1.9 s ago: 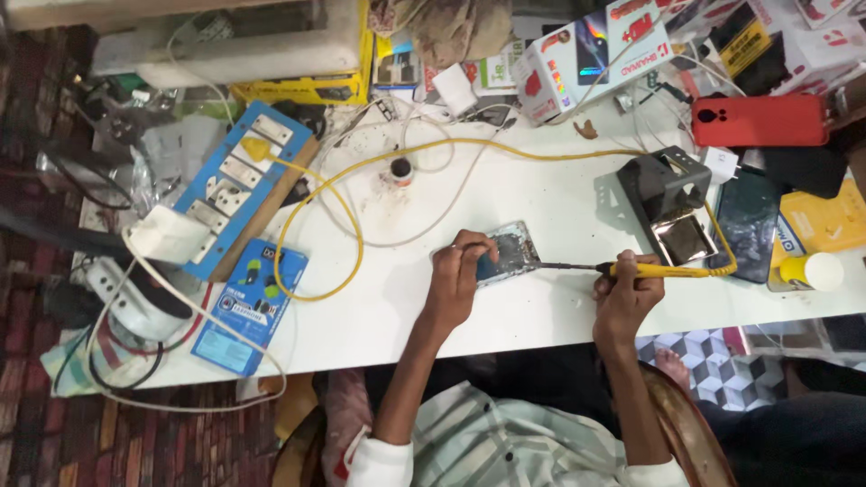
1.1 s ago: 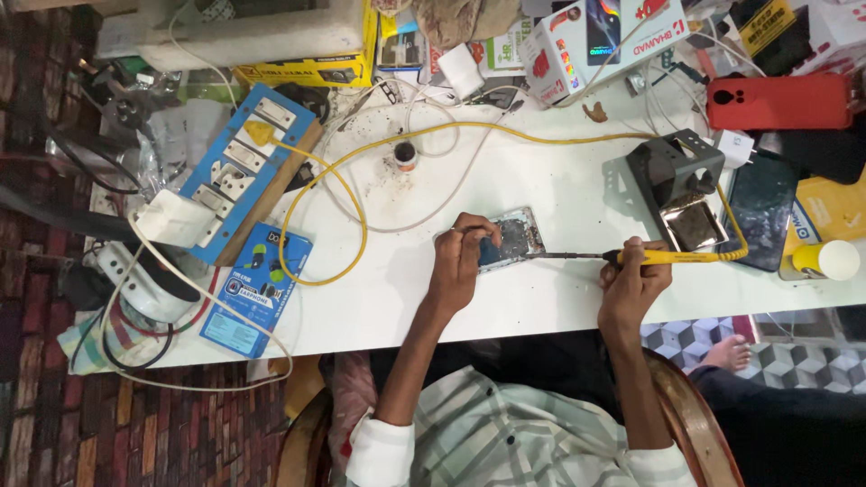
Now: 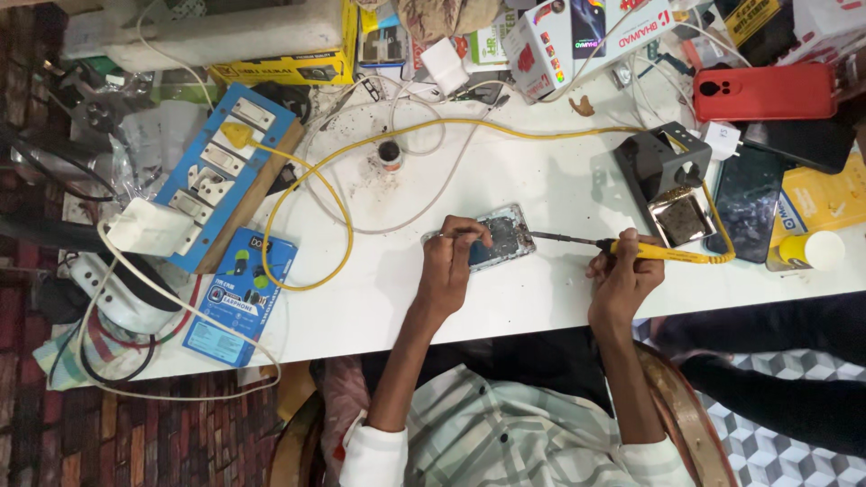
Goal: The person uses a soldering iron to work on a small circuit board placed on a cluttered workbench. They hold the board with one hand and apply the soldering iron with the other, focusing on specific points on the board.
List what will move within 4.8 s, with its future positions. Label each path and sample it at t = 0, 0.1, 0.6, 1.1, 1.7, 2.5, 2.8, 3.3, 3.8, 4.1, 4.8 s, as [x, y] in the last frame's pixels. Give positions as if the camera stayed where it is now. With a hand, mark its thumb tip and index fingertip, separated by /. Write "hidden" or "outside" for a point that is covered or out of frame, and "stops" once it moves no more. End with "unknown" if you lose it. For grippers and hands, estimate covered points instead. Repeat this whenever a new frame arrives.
left hand: [469, 229]/[479, 234] [470, 230]/[480, 234] [470, 230]/[479, 236] [471, 228]/[480, 235] [468, 228]/[479, 235] [469, 230]/[482, 235] [464, 226]/[479, 232] stops
right hand: [630, 231]/[623, 244] [631, 232]/[627, 245] [621, 231]/[614, 246] [619, 229]/[610, 242] [624, 228]/[613, 241] [623, 221]/[611, 233] stops

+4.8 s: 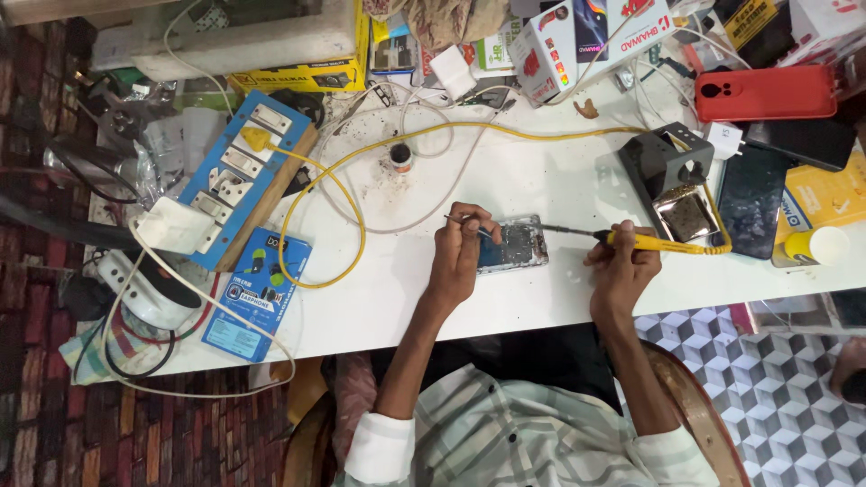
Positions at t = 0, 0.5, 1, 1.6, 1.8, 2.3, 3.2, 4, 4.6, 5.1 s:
left hand: [474, 217]/[488, 219] [482, 221]/[493, 227] [481, 221]/[492, 227] [481, 222]/[493, 231] [481, 222]/[490, 234] [482, 225]/[489, 235] [489, 231]/[494, 243] [482, 224]/[488, 237] stops
right hand: [631, 221]/[617, 232] [650, 226]/[631, 239] [642, 223]/[629, 237] [638, 218]/[627, 235] [636, 219]/[626, 235] [634, 221]/[623, 237] [649, 224]/[634, 237] stops

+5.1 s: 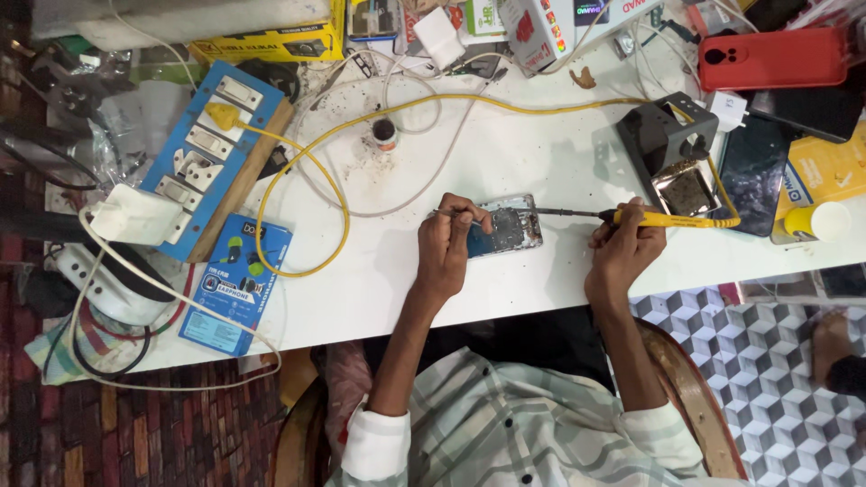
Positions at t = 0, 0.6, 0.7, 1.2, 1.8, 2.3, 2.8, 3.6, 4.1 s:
right hand: [638, 199]/[620, 213] [636, 197]/[616, 212] [638, 198]/[619, 211] [638, 212]/[630, 225] [624, 209]/[616, 226] [628, 211]/[623, 223] stops

